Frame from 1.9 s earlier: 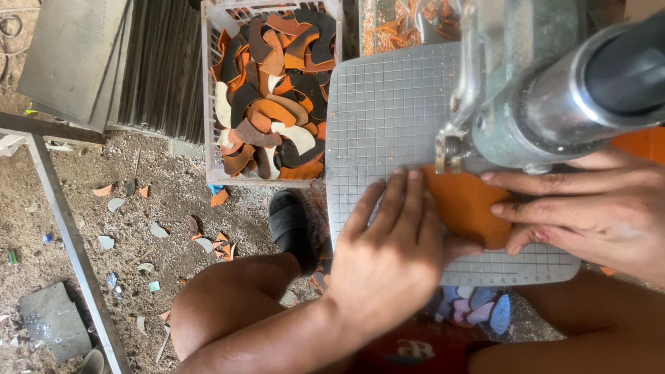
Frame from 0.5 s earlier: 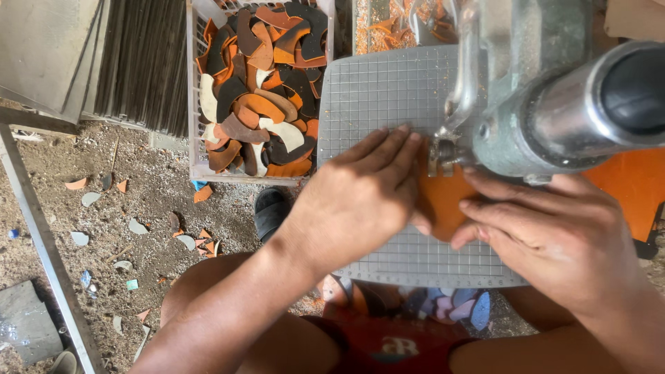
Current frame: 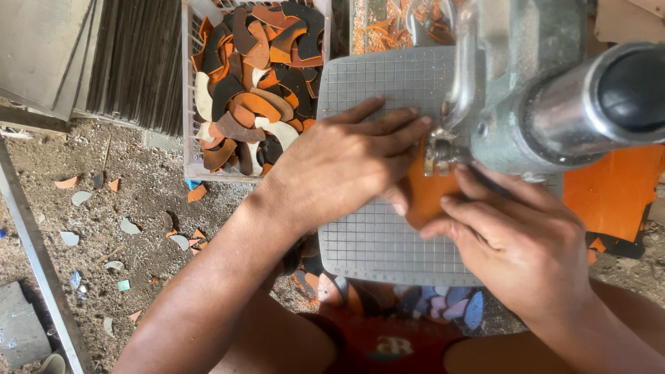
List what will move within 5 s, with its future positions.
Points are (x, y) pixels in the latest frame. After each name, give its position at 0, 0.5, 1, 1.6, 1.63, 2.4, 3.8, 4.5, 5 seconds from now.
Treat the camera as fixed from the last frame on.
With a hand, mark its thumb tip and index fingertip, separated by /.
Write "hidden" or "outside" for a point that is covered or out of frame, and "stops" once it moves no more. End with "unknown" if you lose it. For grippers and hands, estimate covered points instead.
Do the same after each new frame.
orange curved leather piece: (428, 187) (419, 173) (422, 161) (425, 153) (426, 153) (432, 130) (241, 75) stops
left hand: (395, 217)/(399, 160) (393, 194)/(408, 145) (425, 215)/(391, 170) (422, 190)/(395, 160) (422, 190)/(396, 159) (413, 160)/(405, 132) (251, 101)/(235, 80) (246, 126)/(228, 110) (371, 228)/(376, 204)
right hand: (447, 214)/(447, 198) (423, 214)/(439, 192) (445, 208)/(462, 184) (450, 201)/(489, 186) (450, 200)/(489, 183) (455, 184)/(480, 169) (440, 197)/(440, 185) (385, 275)/(367, 262) (475, 241)/(461, 236)

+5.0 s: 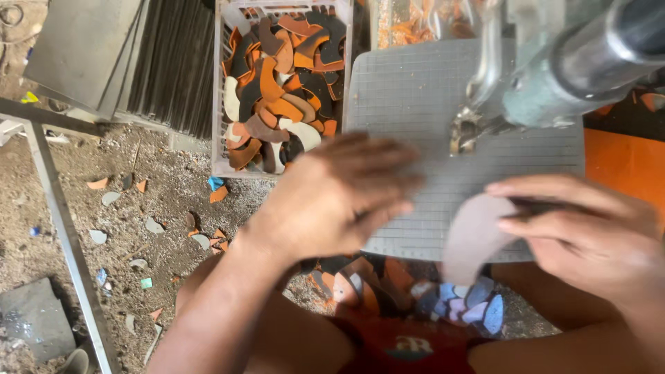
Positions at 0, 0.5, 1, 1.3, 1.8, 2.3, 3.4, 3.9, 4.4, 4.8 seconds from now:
brown leather piece with orange back: (474, 235) (446, 192) (452, 199) (452, 196) (454, 192) (459, 192) (455, 183) (453, 173) (448, 162) (443, 143)
left hand: (407, 208)/(412, 186) (458, 240)/(438, 196) (452, 219)/(432, 191) (457, 216)/(425, 189) (455, 206)/(426, 187) (449, 197)/(418, 186) (440, 182)/(418, 158) (438, 171)/(420, 141) (431, 156)/(422, 126) (429, 146)/(424, 101)
right hand: (504, 225)/(492, 219) (496, 269)/(475, 225) (513, 234)/(484, 222) (511, 231)/(488, 222) (518, 221)/(490, 215) (503, 218)/(504, 193) (473, 219)/(496, 152) (464, 214)/(494, 140) (452, 199)/(486, 139) (438, 189)/(496, 130)

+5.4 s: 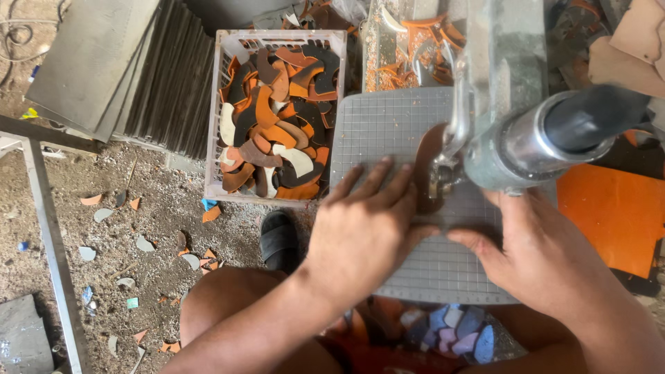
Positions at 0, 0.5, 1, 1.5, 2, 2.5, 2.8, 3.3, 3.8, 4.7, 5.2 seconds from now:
brown leather piece with orange back: (427, 166) (432, 165) (436, 161) (418, 99) (268, 125) stops
brown curved leather piece: hidden hidden hidden hidden hidden hidden (401, 348) (443, 239) stops
left hand: (429, 230)/(408, 195) (427, 214)/(411, 202) (422, 209)/(416, 187) (382, 146)/(384, 133) (289, 150)/(279, 143) (277, 167)/(268, 150) (303, 187)/(291, 165) (412, 278)/(409, 250) (414, 257)/(406, 250) (425, 255)/(404, 245) (427, 257)/(405, 247)
right hand: (454, 239)/(486, 174) (451, 240)/(482, 204) (449, 237)/(484, 198) (469, 222)/(503, 195) (484, 235)/(487, 226) (420, 281)/(419, 277) (424, 361)/(415, 353) (475, 291)/(466, 248) (495, 283)/(472, 264) (493, 272)/(473, 260) (498, 273)/(478, 264)

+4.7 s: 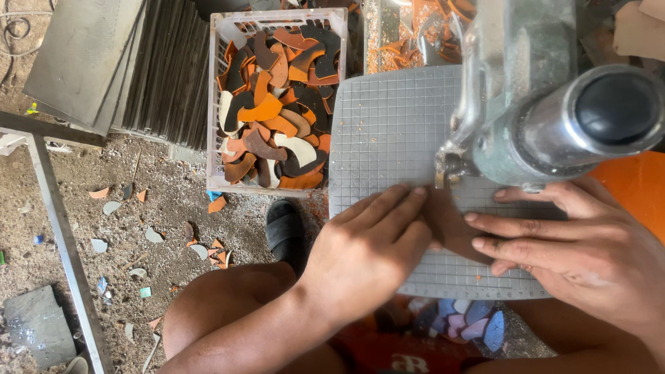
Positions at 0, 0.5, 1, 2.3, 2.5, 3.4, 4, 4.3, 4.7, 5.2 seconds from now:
brown curved leather piece: (449, 222) (450, 223) (447, 219) (447, 214) (445, 217) (442, 207) (434, 198) (433, 190) (431, 180) (429, 167)
left hand: (431, 242)/(408, 232) (432, 244)/(409, 233) (418, 234)/(408, 223) (421, 230)/(408, 207) (419, 232)/(411, 207) (414, 209)/(411, 193) (411, 187)/(405, 169) (408, 179)/(404, 162) (410, 176)/(408, 156) (415, 175)/(416, 141)
right hand: (504, 257)/(482, 245) (509, 258)/(487, 250) (498, 255)/(473, 238) (488, 260)/(469, 243) (493, 264)/(472, 247) (479, 243)/(470, 233) (468, 235)/(463, 220) (460, 234)/(462, 217) (443, 229)/(470, 208) (426, 224)/(488, 173)

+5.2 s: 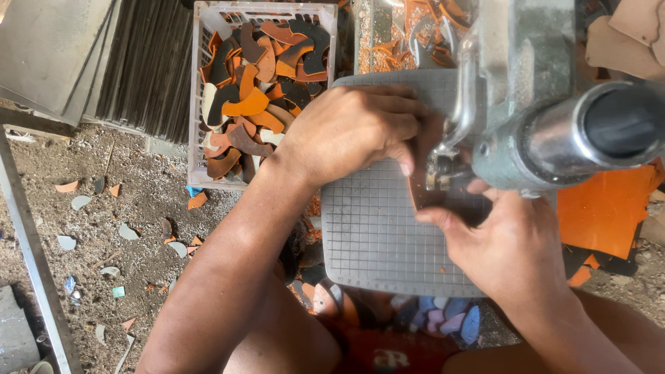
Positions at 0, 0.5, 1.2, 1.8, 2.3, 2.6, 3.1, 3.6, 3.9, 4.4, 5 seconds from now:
brown curved leather piece: (424, 161) (419, 147) (431, 137) (436, 134) (425, 85) (425, 91) (293, 60) (276, 94) stops
left hand: (411, 168)/(412, 135) (434, 217)/(409, 180) (427, 192)/(414, 168) (423, 183)/(420, 156) (399, 130)/(401, 103) (409, 134)/(412, 84) (284, 71)/(273, 57) (232, 117)/(224, 99) (230, 138)/(222, 124) (270, 148)/(260, 129) (288, 176)/(276, 155)
right hand: (419, 217)/(481, 168) (459, 201)/(486, 167) (460, 203)/(481, 175) (459, 202)/(468, 182) (462, 179)/(479, 162) (461, 184)/(472, 161) (437, 192)/(435, 170) (355, 253)/(352, 233) (361, 255)/(358, 233) (381, 262)/(375, 236) (411, 348)/(397, 314)

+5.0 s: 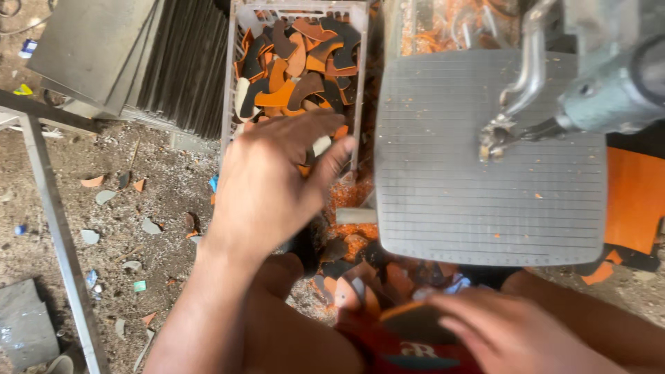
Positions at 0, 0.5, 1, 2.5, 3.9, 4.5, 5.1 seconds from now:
dark brown-black leather piece: (414, 317) (488, 203) (491, 198) (493, 190) (484, 181) (479, 172) (474, 153)
left hand: (350, 144)/(335, 126) (465, 239)/(452, 206) (487, 223)/(463, 186) (488, 209)/(457, 189) (463, 185)/(453, 157) (466, 177)/(455, 141) (459, 163)/(456, 118)
right hand: (448, 328)/(433, 295) (519, 262)/(515, 196) (520, 257)/(510, 197) (520, 234)/(517, 192) (488, 227)/(506, 177) (491, 217)/(506, 178) (473, 205)/(512, 177)

